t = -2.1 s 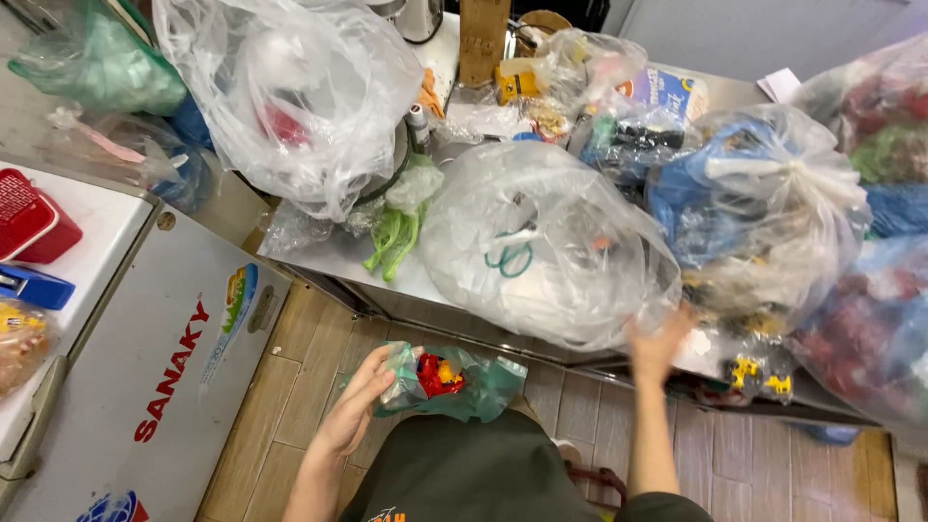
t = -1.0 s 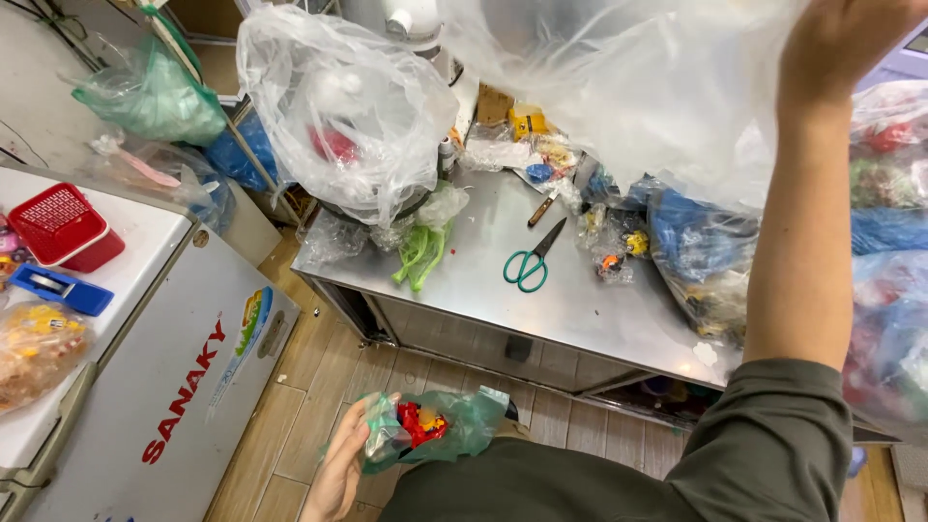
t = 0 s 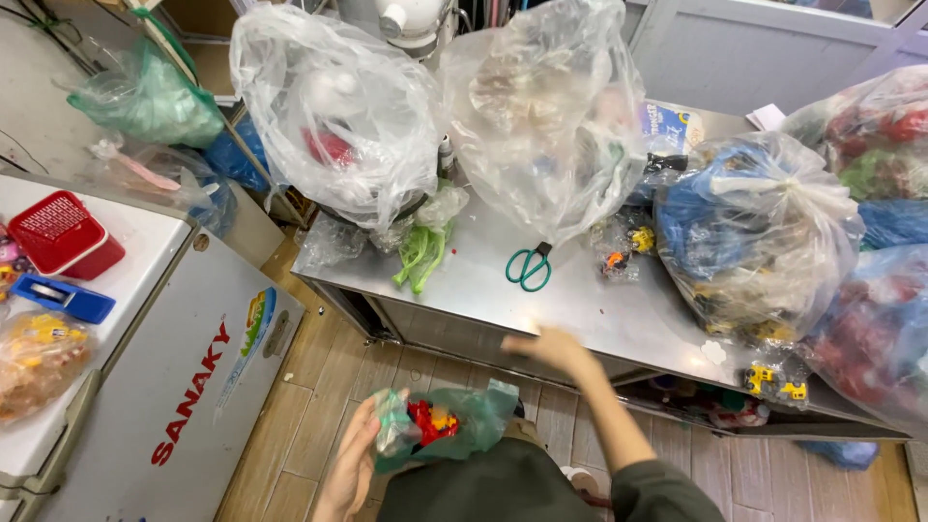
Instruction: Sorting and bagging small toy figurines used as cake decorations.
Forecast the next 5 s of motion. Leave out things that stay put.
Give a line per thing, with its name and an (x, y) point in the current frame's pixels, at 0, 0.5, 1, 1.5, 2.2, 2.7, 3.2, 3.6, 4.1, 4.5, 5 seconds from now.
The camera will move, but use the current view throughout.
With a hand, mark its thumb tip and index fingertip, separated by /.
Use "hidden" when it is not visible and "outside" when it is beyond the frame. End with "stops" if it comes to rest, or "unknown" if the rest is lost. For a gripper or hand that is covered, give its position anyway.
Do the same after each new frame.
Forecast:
green plastic bag of toy figurines: (439, 423) (433, 391) (435, 403) (547, 352) (595, 278) (608, 283) (626, 268) (618, 270) (608, 274) (612, 267) (651, 261)
small wrapped orange and black toy: (616, 262) (616, 262) (616, 262) (616, 262) (616, 262) (622, 260) (566, 265) hidden hidden hidden hidden
left hand: (374, 419)/(387, 395) (356, 400)/(372, 365) (388, 396)/(391, 382) (462, 322)/(465, 296) (543, 277)/(515, 221) (566, 302)/(519, 240) (566, 299)/(529, 225) (546, 291)/(499, 226) (547, 288)/(493, 229) (559, 267)/(513, 212) (568, 220)/(512, 163)
right hand: (508, 348)/(538, 324) (502, 401)/(516, 407) (485, 352)/(483, 357) (651, 334)/(645, 279) (689, 283)/(667, 296) (632, 262)/(634, 249) (586, 257)/(578, 255) (616, 204)/(629, 197) (557, 219)/(569, 196) (632, 369)/(611, 294) (765, 258)/(759, 243)

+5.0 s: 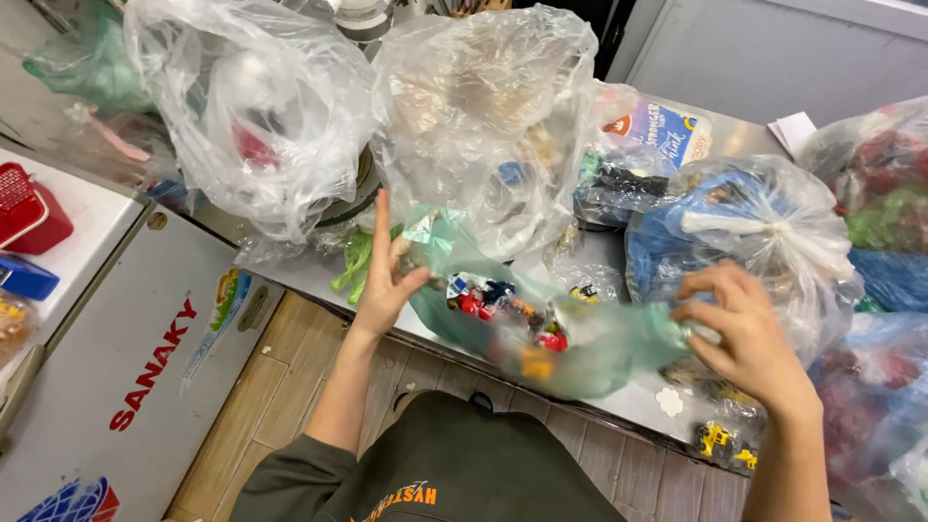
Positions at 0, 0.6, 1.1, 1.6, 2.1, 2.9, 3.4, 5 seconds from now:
green plastic bag of toy figurines: (529, 326) (528, 332) (528, 332) (519, 327) (508, 326) (512, 335) (517, 330) (386, 327)
left hand: (429, 271)/(380, 193) (541, 274)/(556, 219) (551, 324)/(531, 226) (523, 276)/(531, 277) (448, 254)/(450, 251) (523, 298)/(531, 264) (502, 287)/(506, 267) (303, 375)/(313, 371)
right hand: (674, 333)/(670, 315) (570, 262)/(550, 240) (565, 274)/(556, 264) (543, 288)/(537, 280) (556, 342)/(560, 336) (524, 295)/(521, 296) (550, 295)/(552, 285) (360, 336)/(342, 326)

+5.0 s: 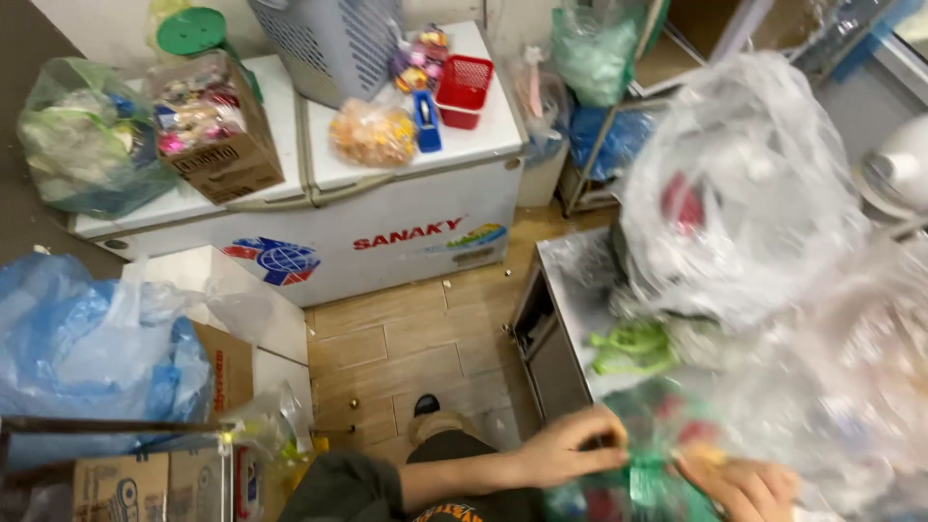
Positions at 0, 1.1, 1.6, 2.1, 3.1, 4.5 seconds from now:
green plastic bag of toy figurines: (645, 461) (397, 76) (406, 75) (404, 65) (404, 65) hidden
large clear plastic bag: (848, 370) (848, 370) (848, 370) (848, 370) (848, 370) (902, 343)
large white translucent plastic bag: (740, 196) (740, 196) (740, 196) (720, 213) (642, 108) (794, 235)
left hand: (624, 475)/(618, 469) (362, 10)/outside (399, 38)/(389, 4) (629, 139)/(667, 52) (655, 83)/(679, 52) (784, 203)/(819, 198)
right hand: (699, 506)/(707, 491) (477, 173)/(480, 162) (484, 177)/(493, 171) (679, 288)/(733, 349) (687, 86)/(740, 65) (743, 306)/(846, 360)

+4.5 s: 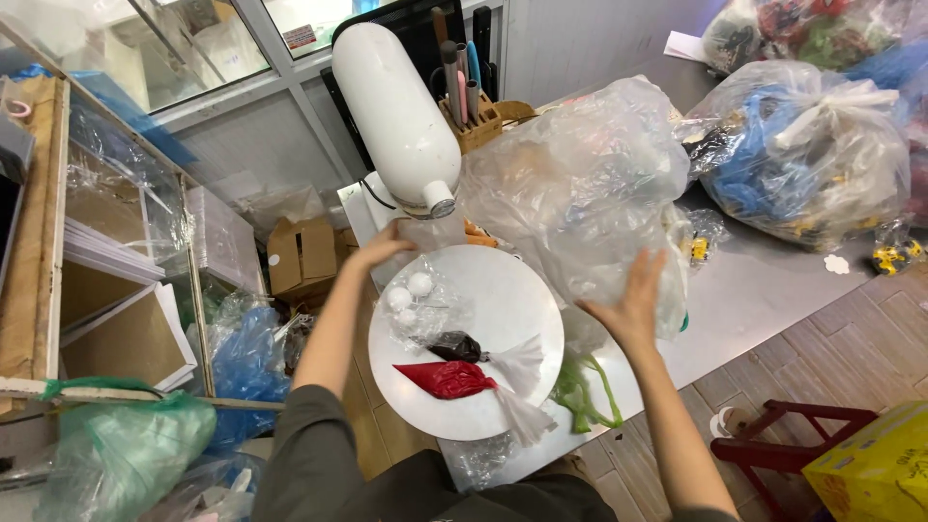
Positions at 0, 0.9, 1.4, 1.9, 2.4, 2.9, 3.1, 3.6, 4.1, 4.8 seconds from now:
large clear plastic bag: (587, 196) (775, 296) (674, 241) (493, 206) stops
large white translucent plastic bag: (431, 232) (449, 238) stops
small clear plastic wrapper: hidden (643, 228) (608, 248) (585, 262) (569, 271) (660, 330) (669, 346) (679, 346) (652, 336) (732, 394)
small crumpled cloudy plastic bag: hidden (628, 128) (628, 128) (628, 128) (628, 128) (628, 128) (628, 128) (628, 128) (628, 128) (715, 313)
left hand: (416, 245)/(401, 214) (745, 310)/(737, 252) (698, 298)/(683, 284) (631, 414)/(622, 399) (648, 403)/(638, 384) (699, 314)/(629, 281) (692, 331)/(665, 310) (686, 316)/(678, 315) (664, 321)/(627, 291) (712, 339)/(669, 320)
right hand: (579, 304)/(649, 247) (837, 286)/(845, 217) (695, 226)/(685, 199) (499, 216)/(496, 193) (583, 251)/(587, 210) (690, 306)/(685, 304) (642, 250)/(642, 236) (704, 306)/(685, 310) (613, 159)/(611, 148) (824, 341)/(777, 277)

